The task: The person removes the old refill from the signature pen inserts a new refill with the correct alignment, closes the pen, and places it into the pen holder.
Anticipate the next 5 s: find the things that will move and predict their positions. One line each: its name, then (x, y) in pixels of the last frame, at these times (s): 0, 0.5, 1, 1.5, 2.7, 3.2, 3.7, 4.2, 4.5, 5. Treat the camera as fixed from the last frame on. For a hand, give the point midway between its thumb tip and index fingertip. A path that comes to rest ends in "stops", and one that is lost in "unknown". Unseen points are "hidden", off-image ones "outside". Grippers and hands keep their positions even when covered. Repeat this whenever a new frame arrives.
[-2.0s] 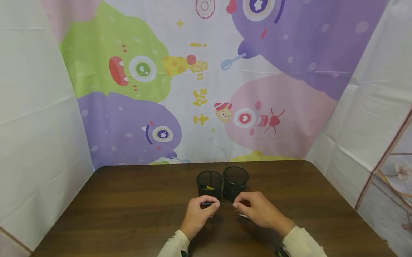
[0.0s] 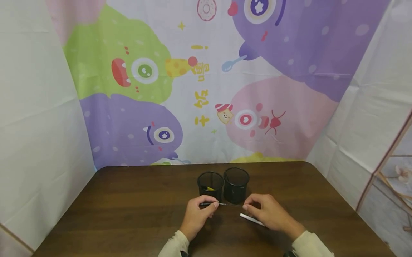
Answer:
thin clear pen refill: (232, 205) (232, 207) (226, 206) (225, 211) (230, 218) stops
right hand: (240, 203) (238, 206) (231, 204) (230, 209) (232, 191) (230, 179) (226, 174) (224, 175) stops

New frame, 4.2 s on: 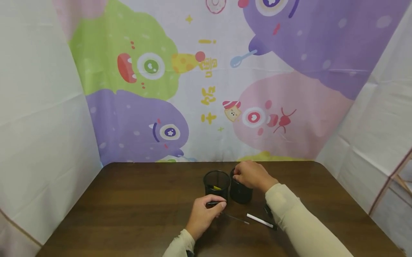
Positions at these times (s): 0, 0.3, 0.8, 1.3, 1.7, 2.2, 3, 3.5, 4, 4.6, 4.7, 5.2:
thin dark pen refill: hidden hidden hidden hidden (239, 178) (240, 174) (241, 170) (242, 175) (242, 186) (244, 196) stops
right hand: (230, 174) (231, 176) (231, 177) (233, 176) (235, 172) (237, 169) (238, 164) (239, 170) (238, 177) (239, 187) (238, 189) (236, 194)

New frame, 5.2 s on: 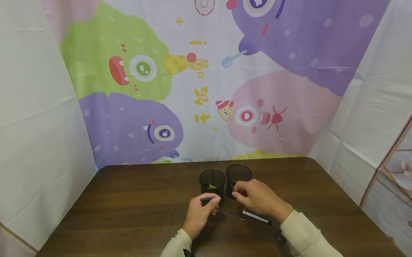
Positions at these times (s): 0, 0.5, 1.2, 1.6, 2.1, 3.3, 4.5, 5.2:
thin dark pen refill: (236, 194) (230, 197) (225, 200) (223, 200) (224, 201) (223, 201) (228, 201) (227, 203)
right hand: (231, 192) (227, 198) (224, 200) (222, 200) (223, 200) (221, 200) (231, 200) (227, 202)

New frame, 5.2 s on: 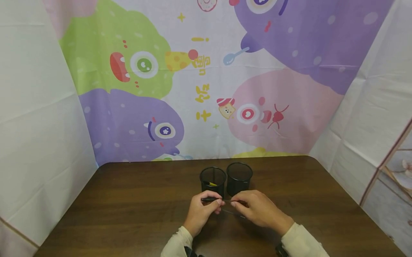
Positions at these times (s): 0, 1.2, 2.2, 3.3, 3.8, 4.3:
right hand: (228, 200) (228, 199) (226, 199) (230, 199) (241, 203) (248, 209)

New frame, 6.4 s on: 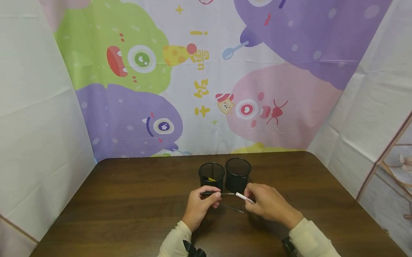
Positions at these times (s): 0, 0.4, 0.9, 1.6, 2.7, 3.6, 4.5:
white pen barrel: (247, 199) (245, 199) (244, 198) (236, 199) (227, 193) (224, 194) (224, 193)
left hand: (218, 189) (218, 189) (218, 190) (218, 188) (214, 184) stops
right hand: (244, 197) (242, 197) (241, 197) (234, 196) (225, 192) (221, 192) (221, 190)

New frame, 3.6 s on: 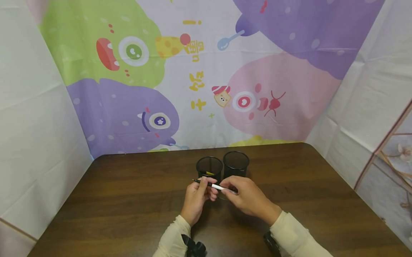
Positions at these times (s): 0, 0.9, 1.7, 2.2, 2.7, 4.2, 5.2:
black pen grip section: (203, 183) (205, 184) (214, 184) (215, 185) (214, 182) (217, 184) (217, 184)
white pen barrel: (222, 188) (221, 187) (233, 187) (233, 188) (232, 186) (235, 185) (237, 185)
right hand: (219, 187) (219, 185) (224, 186) (225, 185) (224, 184) (226, 184) (230, 184)

